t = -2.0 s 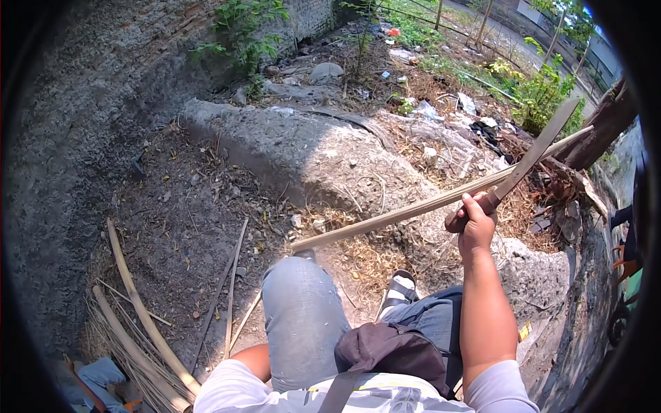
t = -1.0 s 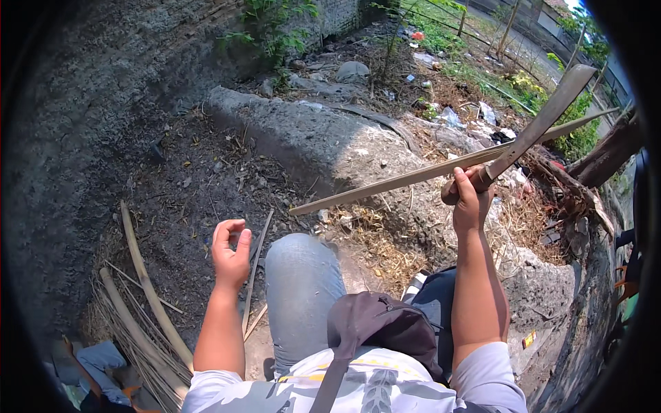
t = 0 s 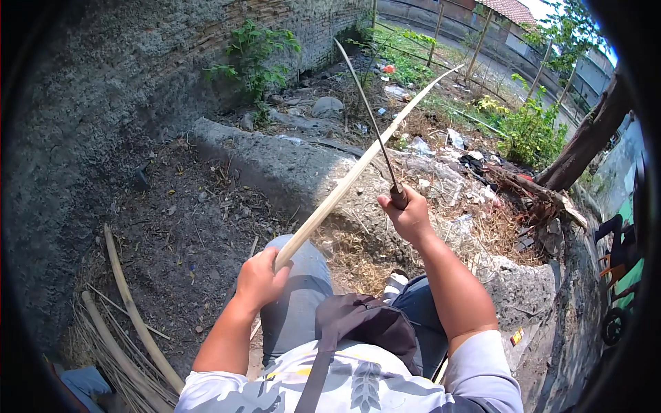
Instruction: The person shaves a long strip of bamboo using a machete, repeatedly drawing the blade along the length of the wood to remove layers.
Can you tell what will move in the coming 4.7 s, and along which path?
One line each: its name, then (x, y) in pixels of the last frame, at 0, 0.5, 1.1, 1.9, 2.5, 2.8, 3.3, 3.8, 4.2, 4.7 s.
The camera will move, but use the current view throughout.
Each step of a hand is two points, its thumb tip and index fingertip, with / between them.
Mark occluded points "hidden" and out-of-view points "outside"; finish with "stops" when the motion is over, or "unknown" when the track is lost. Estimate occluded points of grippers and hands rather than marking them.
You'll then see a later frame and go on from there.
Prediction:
machete with a brown handle: (376, 129) (333, 204) (349, 171) (321, 209) (310, 235) (326, 206) (315, 219) (306, 228) (304, 235) (334, 189)
long bamboo strip: (367, 158) (339, 156) (372, 177) (357, 151) (363, 161) (356, 156) (356, 163) (361, 167) stops
left hand: (295, 266)/(279, 259) (277, 251)/(267, 262) (286, 268)/(275, 276) stops
right hand: (379, 200)/(388, 202) (389, 224)/(396, 218) (392, 209)/(403, 208) (382, 228)/(385, 223) (379, 238)/(380, 230) (388, 228)/(390, 220) (381, 231)/(381, 222) (375, 235)/(377, 228) (371, 241)/(372, 234) (391, 223)/(392, 218)

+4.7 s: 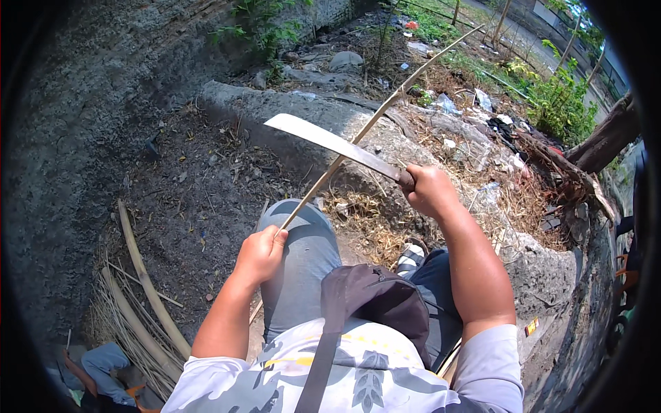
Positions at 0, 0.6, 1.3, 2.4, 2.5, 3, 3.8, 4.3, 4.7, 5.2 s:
machete with a brown handle: (343, 147) (346, 147) (346, 141) (334, 157) (320, 161) (352, 139) (334, 146) (385, 117) (353, 126) (323, 175)
long bamboo strip: (372, 122) (368, 121) (369, 119) (362, 117) (361, 107) (367, 119) (376, 116) (379, 130) (374, 121) (385, 126)
right hand: (408, 186)/(410, 181) (409, 187)/(414, 181) (405, 182)/(411, 177) (403, 185)/(406, 181) (395, 190)/(397, 185) (412, 179)/(414, 176) (400, 180)/(408, 175) (422, 169)/(431, 168) (402, 175)/(414, 171) (388, 201)/(397, 191)

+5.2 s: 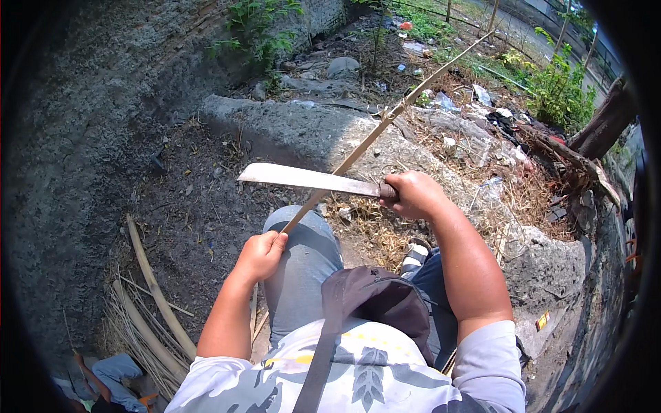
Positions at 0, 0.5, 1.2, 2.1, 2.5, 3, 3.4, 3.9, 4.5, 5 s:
machete with a brown handle: (320, 181) (371, 125) (340, 150) (353, 125) (392, 111) (331, 160) (350, 131) (372, 107) (362, 127) (309, 172)
long bamboo strip: (378, 129) (376, 124) (373, 120) (361, 129) (363, 141) (342, 143) (335, 146) (330, 128) (351, 133) (361, 129)
left hand: (286, 234)/(277, 250) (285, 235)/(276, 249) (281, 233)/(273, 249) (259, 255)/(254, 269) (259, 270)/(252, 283) (240, 277)/(237, 292) (228, 275)/(221, 285) (236, 271)/(231, 278) (256, 260)/(248, 272) (286, 258)/(276, 266)
right hand: (386, 203)/(394, 192) (414, 172)/(422, 167) (396, 186)/(406, 179) (417, 172)/(416, 165) (432, 169)/(432, 163) (403, 186)/(404, 179) (399, 183)/(406, 174) (410, 166)/(419, 165) (409, 181)/(413, 174) (390, 196)/(388, 185)

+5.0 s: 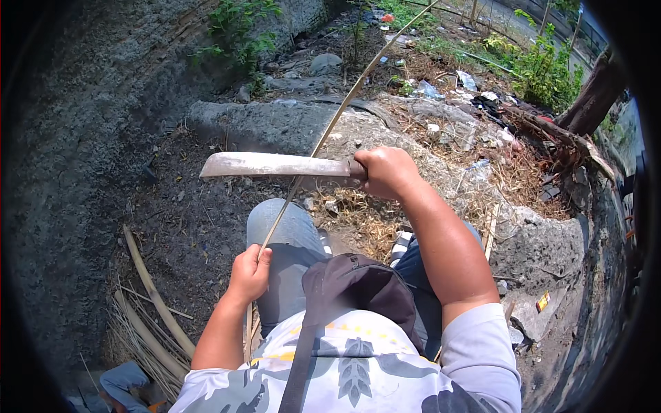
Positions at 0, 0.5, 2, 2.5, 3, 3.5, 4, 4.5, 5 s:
machete with a brown handle: (286, 165) (307, 134) (312, 127) (347, 95) (300, 157) (299, 181) (313, 128) (332, 124) (373, 107)
long bamboo strip: (335, 120) (336, 141) (318, 130) (311, 120) (336, 139) (347, 160) (313, 138) (329, 134) (343, 160)
left hand: (270, 250)/(262, 259) (269, 254)/(259, 262) (236, 262)/(230, 280) (234, 253)/(237, 267) (255, 272)/(242, 280) (245, 276)/(238, 288) (239, 265)/(242, 282) (250, 258)/(252, 275) (244, 277)/(241, 289)
right hand: (368, 182)/(365, 172) (380, 175)/(376, 167) (382, 162)/(388, 155) (390, 151)/(399, 148) (377, 168)/(381, 162) (379, 177)/(379, 170) (372, 171)/(377, 163) (383, 165)/(389, 158) (399, 156)/(407, 153)

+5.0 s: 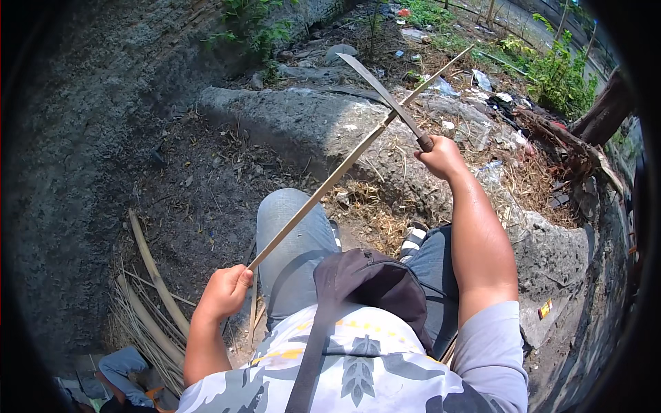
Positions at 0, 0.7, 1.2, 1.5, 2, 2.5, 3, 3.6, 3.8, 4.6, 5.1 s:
machete with a brown handle: (390, 100) (352, 103) (364, 90) (348, 108) (377, 104) (294, 178) (287, 162) (300, 159) (306, 152) (343, 124) (325, 145)
long bamboo strip: (358, 152) (348, 130) (336, 134) (344, 140) (328, 146) (337, 127) (346, 110) (357, 104) (363, 106) (364, 124) (375, 118)
left hand: (251, 269)/(247, 281) (242, 261)/(236, 274) (222, 269)/(217, 278) (229, 268)/(224, 276) (216, 267)/(209, 277) (233, 253)/(228, 260) (251, 250)/(246, 261) (267, 237)/(266, 250) (267, 241)/(267, 255) (268, 249)/(266, 260) (269, 252)/(267, 261)
right hand: (414, 152)/(422, 149) (406, 149)/(414, 145) (410, 146)/(417, 143) (396, 158)/(404, 152) (408, 157)/(416, 152) (384, 177)/(382, 166) (378, 180)/(376, 167) (387, 181)/(383, 170) (392, 170)/(389, 162) (408, 161)/(409, 155) (405, 162)/(407, 156)

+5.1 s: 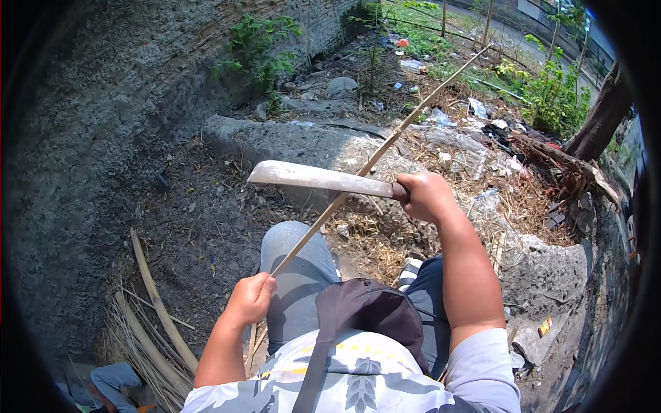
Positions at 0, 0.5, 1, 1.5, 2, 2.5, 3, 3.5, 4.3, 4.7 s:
machete with a brown handle: (329, 180) (314, 211) (351, 144) (368, 113) (465, 113) (481, 131) (484, 144) (475, 142) (433, 83) (443, 88)
long bamboo strip: (377, 155) (378, 156) (366, 148) (392, 183) (411, 184) (437, 182) (441, 196) (443, 200) (426, 137) (448, 153)
left hand: (275, 279)/(272, 288) (279, 277)/(276, 286) (271, 270)/(268, 279) (301, 257)/(287, 259) (270, 270)/(240, 240) (319, 297)/(322, 295) (375, 287)/(377, 284) (378, 291)/(382, 287) (376, 287)/(381, 284) (345, 285)/(349, 281)
right hand: (404, 196)/(406, 190) (396, 213)/(393, 206) (393, 197)/(405, 193) (385, 203)/(384, 194) (428, 177)/(419, 169) (444, 178)/(443, 176) (451, 193)/(453, 191) (444, 199)/(447, 197) (428, 133)/(430, 132) (443, 151)/(444, 149)

